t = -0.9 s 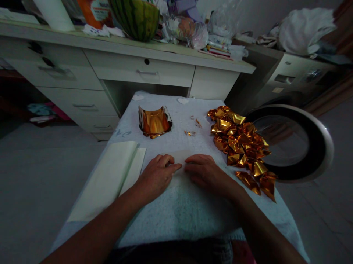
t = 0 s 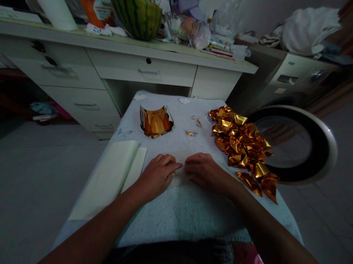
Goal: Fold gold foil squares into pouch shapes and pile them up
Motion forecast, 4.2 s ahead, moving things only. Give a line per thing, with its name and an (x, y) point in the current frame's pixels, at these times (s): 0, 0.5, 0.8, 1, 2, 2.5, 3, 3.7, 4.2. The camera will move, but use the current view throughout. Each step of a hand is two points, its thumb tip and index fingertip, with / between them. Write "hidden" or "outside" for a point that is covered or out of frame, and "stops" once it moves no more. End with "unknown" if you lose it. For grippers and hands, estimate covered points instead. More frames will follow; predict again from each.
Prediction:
left hand: (172, 173)/(183, 165) (174, 166)/(172, 146) (169, 168)/(172, 148) (168, 167)/(169, 148) (166, 165)/(167, 160) (166, 165)/(167, 158) (167, 165)/(168, 163) stops
right hand: (193, 176)/(186, 175) (182, 164)/(185, 167) (185, 164)/(185, 166) (186, 163)/(186, 165) (186, 164)/(186, 165) (185, 163)/(187, 165) (185, 162)/(187, 165) (184, 161)/(186, 164) (182, 163)/(186, 164)

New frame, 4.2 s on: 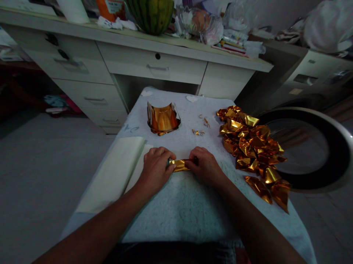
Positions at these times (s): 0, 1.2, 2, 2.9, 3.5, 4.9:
left hand: (173, 164)/(175, 160) (172, 164)/(171, 161) (173, 165)/(175, 161) (186, 189)/(186, 169) (180, 194)/(179, 173) (179, 188)/(183, 173)
right hand: (187, 162)/(191, 164) (187, 162)/(191, 164) (188, 162)/(191, 164) (190, 161)/(189, 162) (185, 164)/(186, 163) (205, 164)/(205, 144)

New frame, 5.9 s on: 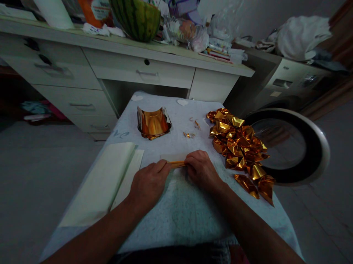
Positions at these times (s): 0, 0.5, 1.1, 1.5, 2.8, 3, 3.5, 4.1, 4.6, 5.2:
gold foil square with white backing: (176, 163) (176, 164) (175, 163) (178, 165) (180, 168) stops
left hand: (163, 169)/(169, 168) (169, 170)/(174, 163) (176, 176)/(177, 175) (176, 175)/(177, 176) (175, 170)/(177, 173) (176, 170)/(179, 169) (177, 170)/(183, 167) stops
right hand: (188, 165)/(184, 165) (185, 170)/(182, 170) (183, 175)/(182, 174) (185, 173)/(185, 173) (185, 168)/(187, 170) (185, 168)/(187, 169) (181, 168)/(187, 164) (185, 168)/(185, 155) (191, 168)/(185, 154) (186, 167)/(185, 167)

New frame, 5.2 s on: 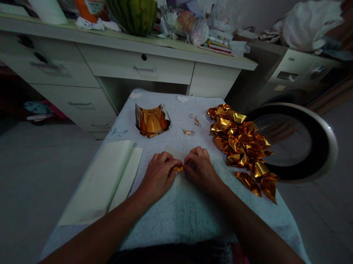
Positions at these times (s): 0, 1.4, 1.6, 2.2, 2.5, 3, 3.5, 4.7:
gold foil square with white backing: (178, 166) (175, 160) (176, 161) (176, 160) (176, 160) (175, 158) (174, 158) (174, 162)
left hand: (176, 170)/(183, 166) (165, 168)/(171, 162) (165, 169)/(174, 164) (169, 171)/(173, 172) (171, 171)/(171, 174) (166, 170)/(168, 172) (167, 168)/(167, 171) (166, 169)/(174, 164)
right hand: (186, 165)/(185, 164) (186, 167)/(181, 158) (184, 170)/(179, 162) (180, 173)/(176, 168) (178, 171)/(176, 171) (177, 168)/(178, 170) (176, 167)/(177, 168) (176, 165)/(177, 162)

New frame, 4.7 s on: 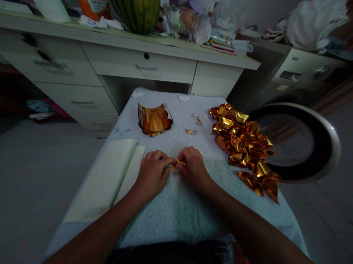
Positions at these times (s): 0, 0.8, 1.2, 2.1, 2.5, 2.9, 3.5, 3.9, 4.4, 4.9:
gold foil square with white backing: (176, 161) (178, 162) (178, 162) (181, 158) (179, 158) (179, 157) (180, 157) (178, 154) stops
left hand: (168, 167)/(176, 163) (167, 167)/(176, 162) (167, 168)/(176, 163) (175, 165)/(177, 164) (174, 163)/(172, 150) (174, 165)/(173, 151) (175, 167)/(172, 146) (174, 161)/(169, 142) (167, 151)/(160, 148) (175, 159)/(170, 144)
right hand: (178, 164)/(179, 161) (181, 165)/(175, 151) (187, 166)/(175, 150) (192, 153)/(191, 151) (186, 156)/(187, 154) (187, 153)/(186, 154) (185, 156)/(183, 149) (188, 156)/(191, 150) (186, 155)/(189, 154) (183, 156)/(188, 157)

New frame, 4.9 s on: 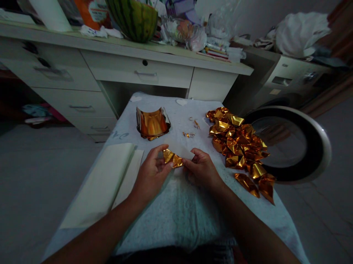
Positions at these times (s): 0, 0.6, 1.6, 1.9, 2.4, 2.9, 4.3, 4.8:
gold foil square with white backing: (173, 158) (173, 155) (170, 163) stops
left hand: (173, 162)/(168, 148) (174, 163)/(171, 153) (165, 167)/(174, 155) (165, 166)/(174, 157) (166, 170)/(171, 169) (166, 173)/(169, 176) (170, 177)/(169, 177) (170, 176)/(169, 176)
right hand: (180, 159)/(185, 160) (180, 161)/(185, 158) (183, 174)/(177, 176) (178, 178)/(175, 179) (173, 175)/(174, 174) (172, 175)/(175, 174) (178, 172)/(177, 172) (177, 172)/(177, 172)

